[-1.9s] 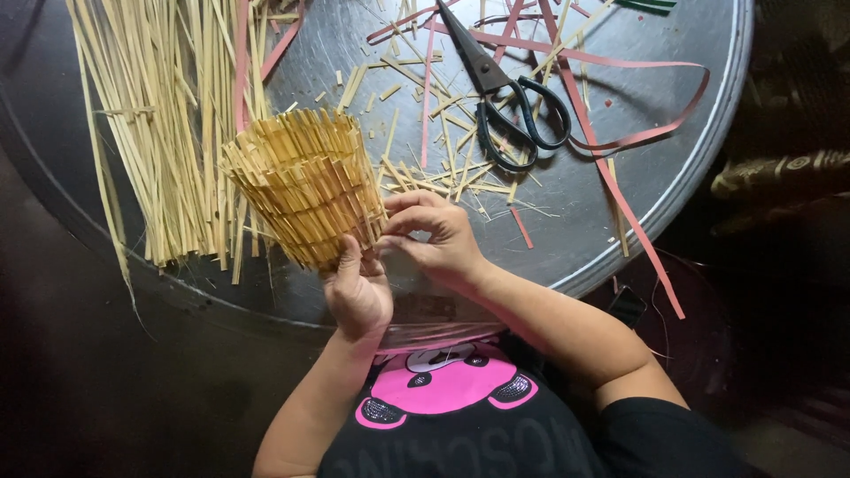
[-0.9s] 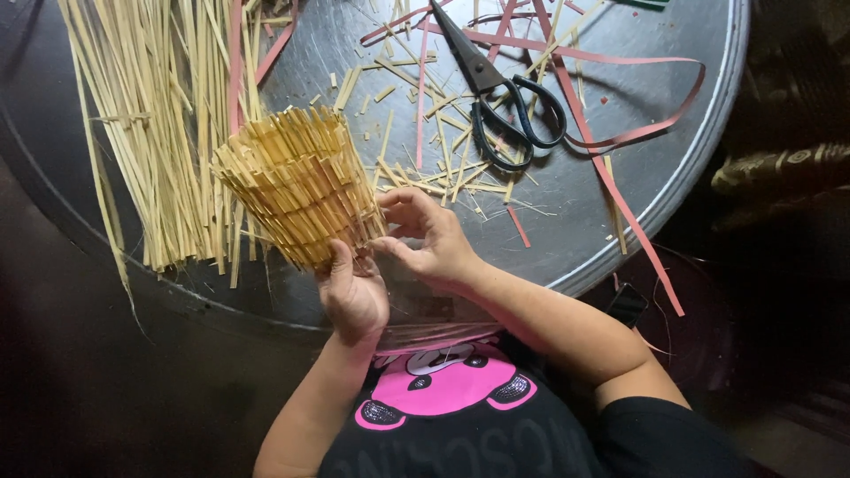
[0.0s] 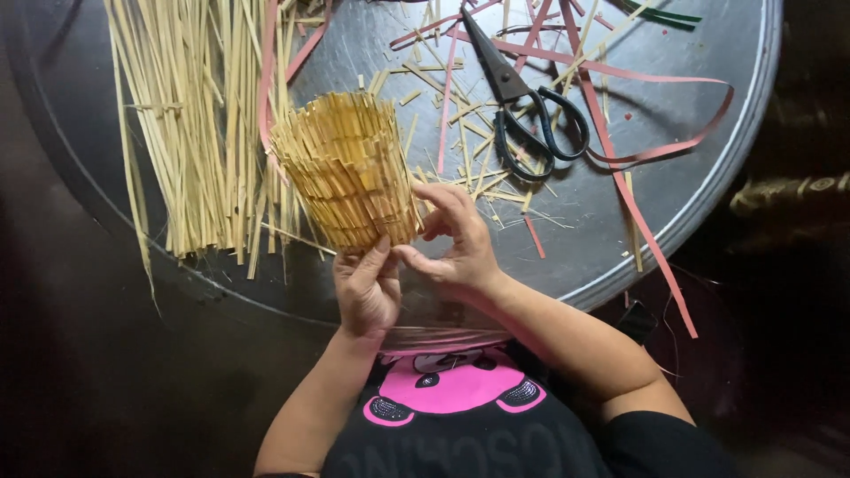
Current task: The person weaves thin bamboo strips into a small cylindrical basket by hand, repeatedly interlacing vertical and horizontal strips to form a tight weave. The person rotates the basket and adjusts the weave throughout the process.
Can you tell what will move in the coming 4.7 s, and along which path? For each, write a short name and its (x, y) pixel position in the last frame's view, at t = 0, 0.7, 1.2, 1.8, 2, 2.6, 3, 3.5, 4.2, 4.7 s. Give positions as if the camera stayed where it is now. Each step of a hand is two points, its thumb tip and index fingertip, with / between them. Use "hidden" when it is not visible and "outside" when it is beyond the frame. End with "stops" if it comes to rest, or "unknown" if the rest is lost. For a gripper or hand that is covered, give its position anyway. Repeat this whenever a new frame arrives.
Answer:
small woven bamboo basket: (347, 174) (331, 173) (345, 174) (340, 184) (351, 176) (361, 172) (374, 220) (406, 298) (433, 295) (439, 286)
left hand: (385, 238)/(365, 212) (380, 230)/(359, 207) (395, 238)/(380, 218) (389, 264)/(257, 210) (404, 249)/(303, 194) (402, 254)/(303, 187) (309, 267)/(227, 192) (411, 294)/(428, 210) (427, 312)/(380, 211) (436, 311)/(373, 220)
right hand: (397, 249)/(420, 188) (395, 247)/(398, 239) (403, 233)/(423, 200) (393, 254)/(416, 201) (400, 253)/(419, 203) (410, 246)/(422, 203) (433, 252)/(406, 210) (454, 280)/(406, 265) (454, 284)/(472, 260) (458, 301)/(472, 284)

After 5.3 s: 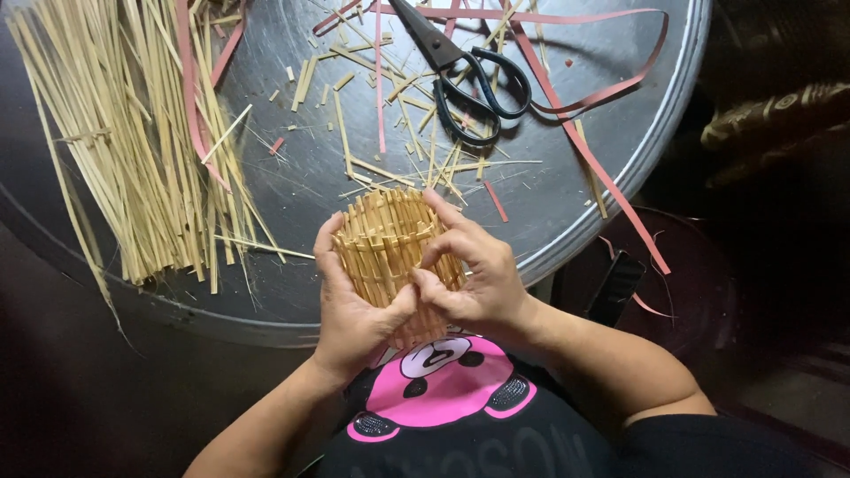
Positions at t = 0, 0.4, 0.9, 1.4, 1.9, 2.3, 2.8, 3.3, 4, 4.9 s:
right hand: (419, 272)/(424, 267) (423, 275)/(407, 263) (434, 264)/(401, 267) (428, 264)/(420, 280) (423, 275)/(424, 275) (421, 263)/(425, 265) (427, 269)/(427, 269) (426, 276)/(427, 273) (428, 287)/(426, 285) (431, 279)/(424, 283)

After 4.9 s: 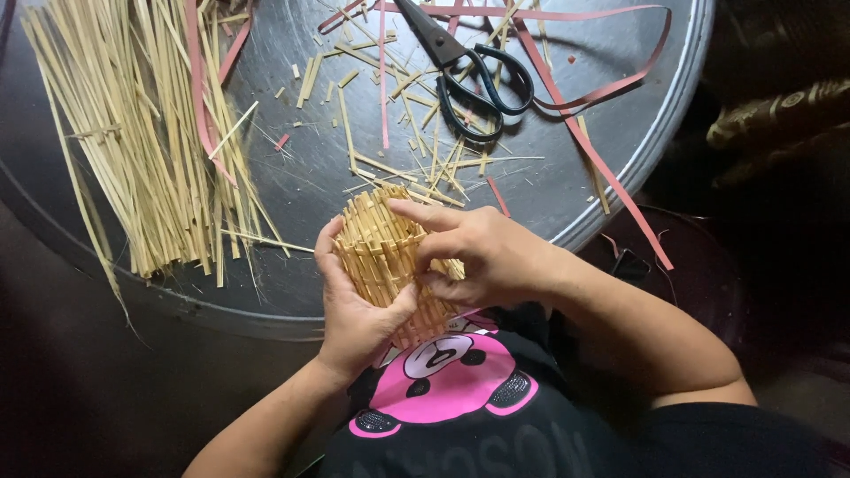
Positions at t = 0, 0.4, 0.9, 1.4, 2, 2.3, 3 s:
right hand: (432, 272)/(425, 275) (435, 276)/(428, 279) (432, 280)/(433, 280) (435, 272)/(421, 270) (423, 265)/(424, 268) (418, 270)/(416, 270) (421, 266)/(424, 240)

